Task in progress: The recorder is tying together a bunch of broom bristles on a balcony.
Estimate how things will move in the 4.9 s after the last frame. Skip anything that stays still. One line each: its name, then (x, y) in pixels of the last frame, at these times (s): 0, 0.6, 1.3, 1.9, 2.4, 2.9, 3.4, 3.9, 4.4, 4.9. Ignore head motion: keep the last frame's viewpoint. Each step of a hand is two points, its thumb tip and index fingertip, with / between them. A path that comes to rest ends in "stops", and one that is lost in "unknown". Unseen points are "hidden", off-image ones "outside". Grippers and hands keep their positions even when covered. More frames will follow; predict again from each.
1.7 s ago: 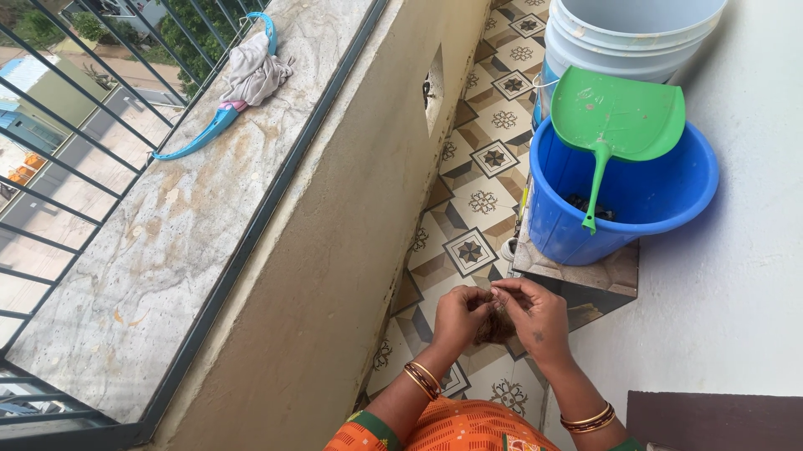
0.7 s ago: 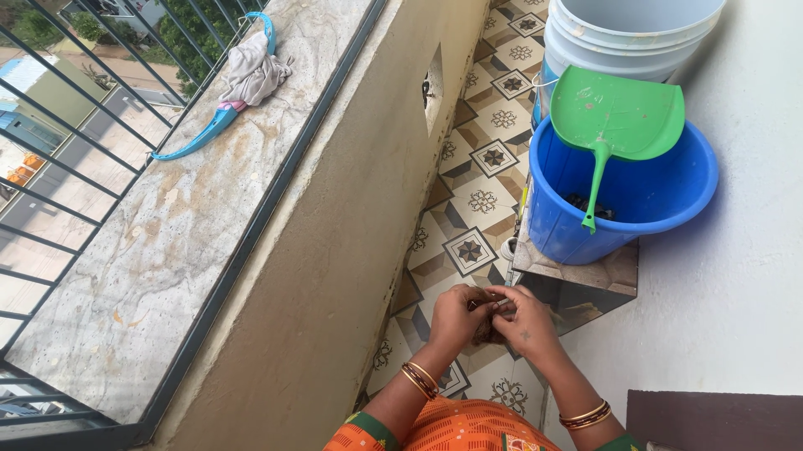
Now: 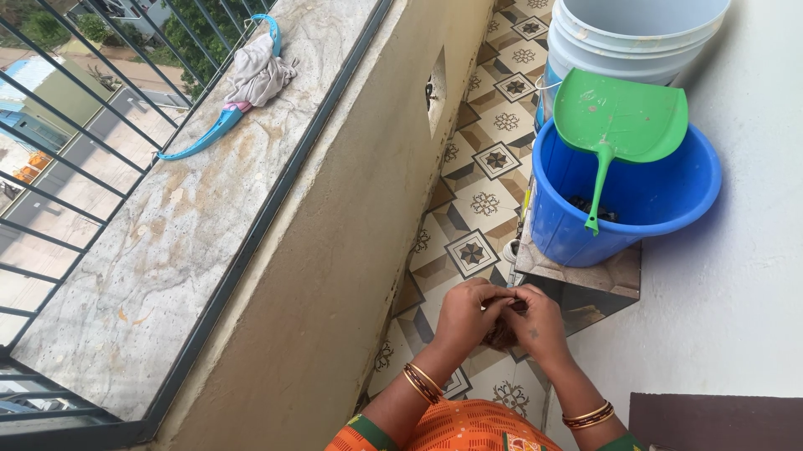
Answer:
left hand: (508, 303)/(510, 292) (498, 282)/(504, 263) (500, 309)/(499, 296) (500, 313)/(494, 300) (495, 308)/(493, 299) (502, 313)/(506, 301) (506, 286)/(510, 273) (508, 320)/(502, 296) (506, 311)/(500, 300) (499, 307)/(493, 297)
right hand: (502, 304)/(502, 294) (507, 295)/(510, 289) (497, 301)/(498, 293) (506, 293)/(503, 285) (504, 302)/(500, 281) (496, 317)/(491, 298) (501, 305)/(504, 295) (505, 298)/(505, 293) (507, 298)/(504, 291) (510, 290)/(508, 283)

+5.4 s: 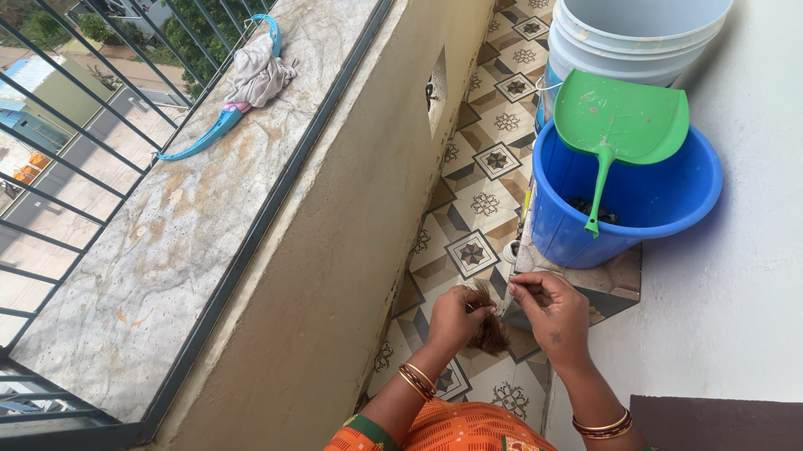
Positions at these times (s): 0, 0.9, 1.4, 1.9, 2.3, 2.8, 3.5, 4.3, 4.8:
bunch of brown broom bristles: (487, 324) (505, 336) (508, 333) (511, 336) (504, 344) (493, 327) (497, 334) (512, 338) (512, 334)
left hand: (493, 312)/(490, 304) (515, 311)/(514, 301) (490, 301)/(498, 280) (514, 328)/(507, 303) (508, 320)/(505, 310) (502, 310)/(501, 299) (501, 308)/(494, 299) (499, 295)/(501, 284) (506, 337)/(501, 311)
right hand: (514, 287)/(513, 279) (505, 316)/(507, 301) (513, 309)/(512, 301) (509, 312)/(508, 305) (505, 314)/(503, 305) (514, 303)/(509, 294) (519, 317)/(514, 295) (514, 318)/(515, 311) (512, 315)/(510, 311)

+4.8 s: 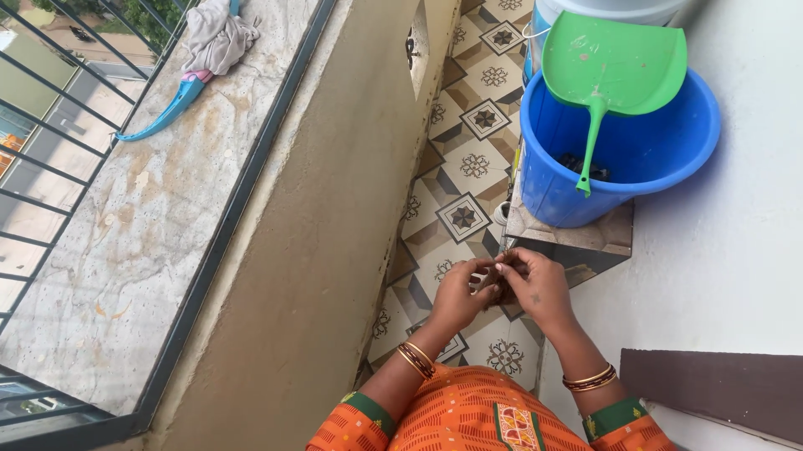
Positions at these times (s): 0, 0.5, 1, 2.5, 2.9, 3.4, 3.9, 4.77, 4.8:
bunch of brown broom bristles: (502, 286) (501, 293) (496, 296) (493, 296) (499, 299) (497, 296) (499, 303) stops
right hand: (500, 266)/(498, 262) (496, 269)/(495, 262) (506, 264)/(502, 256) (490, 279)/(492, 241) (490, 284)/(495, 260) (488, 282)/(492, 268) (499, 275)/(501, 265) (495, 280)/(495, 265) (495, 281)/(495, 264)

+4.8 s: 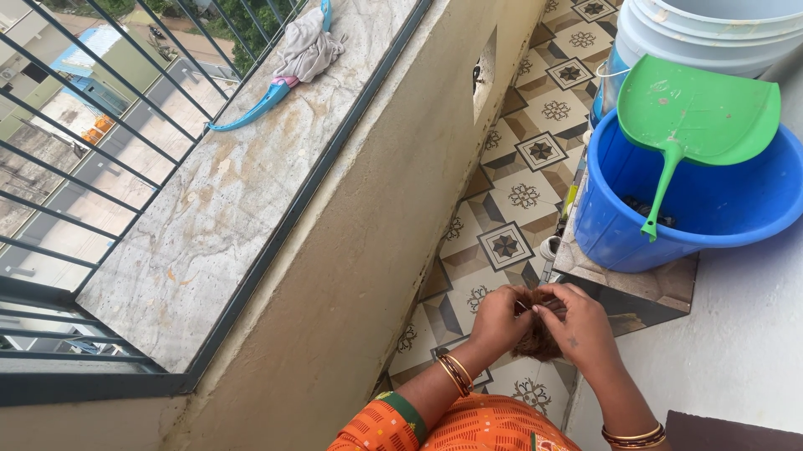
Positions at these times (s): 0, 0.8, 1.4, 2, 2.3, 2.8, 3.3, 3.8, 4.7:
left hand: (532, 311)/(531, 301) (532, 307)/(528, 299) (530, 302)/(527, 291) (535, 300)/(530, 289) (535, 298)/(527, 284) (538, 295)/(540, 285) (518, 289)/(519, 259) (531, 308)/(529, 293) (529, 311)/(527, 297)

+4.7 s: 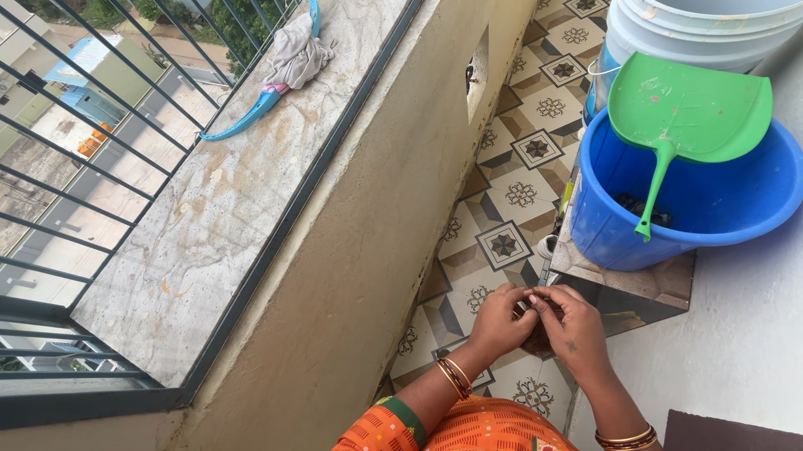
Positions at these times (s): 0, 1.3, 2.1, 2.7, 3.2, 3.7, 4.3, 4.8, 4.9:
right hand: (534, 299)/(534, 289) (536, 297)/(532, 289) (542, 297)/(535, 289) (539, 301)/(537, 289) (543, 298)/(539, 285) (551, 294)/(546, 281) (527, 307)/(534, 279) (535, 298)/(530, 287) (537, 295)/(532, 285)

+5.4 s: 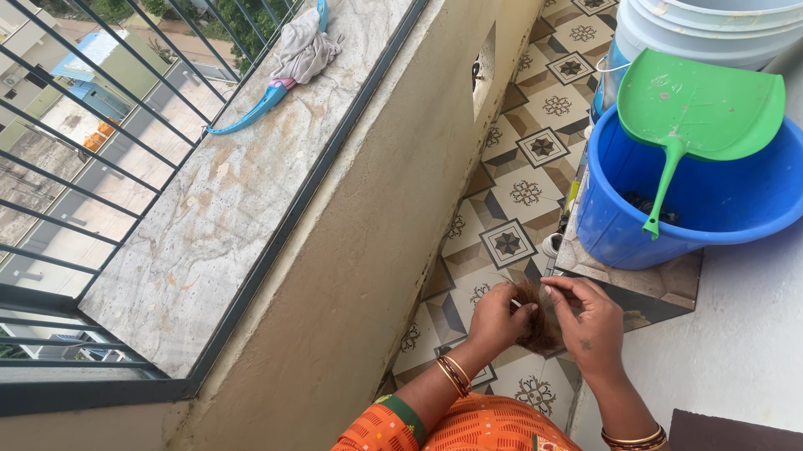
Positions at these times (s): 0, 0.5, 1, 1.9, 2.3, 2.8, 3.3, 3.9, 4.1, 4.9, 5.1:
bunch of brown broom bristles: (537, 321) (537, 319) (535, 319) (538, 324) (536, 318) (531, 319) (533, 321) (537, 332) (540, 334) (539, 343) (539, 344)
left hand: (535, 309)/(524, 297) (535, 308)/(524, 296) (534, 308)/(523, 296) (536, 311)/(523, 300) (534, 309)/(520, 300) (532, 309)/(526, 294) (527, 313)/(536, 294) (536, 312)/(532, 287) (542, 319)/(529, 280) (536, 322)/(530, 313) (537, 323)/(531, 313)
right hand: (550, 289)/(545, 277) (551, 286)/(548, 274) (556, 284)/(553, 273) (559, 287)/(551, 277) (563, 289)/(559, 277) (525, 314)/(536, 279) (527, 311)/(535, 284) (540, 303)/(538, 290) (540, 305)/(537, 292) (536, 309)/(532, 300) (537, 308)/(532, 298)

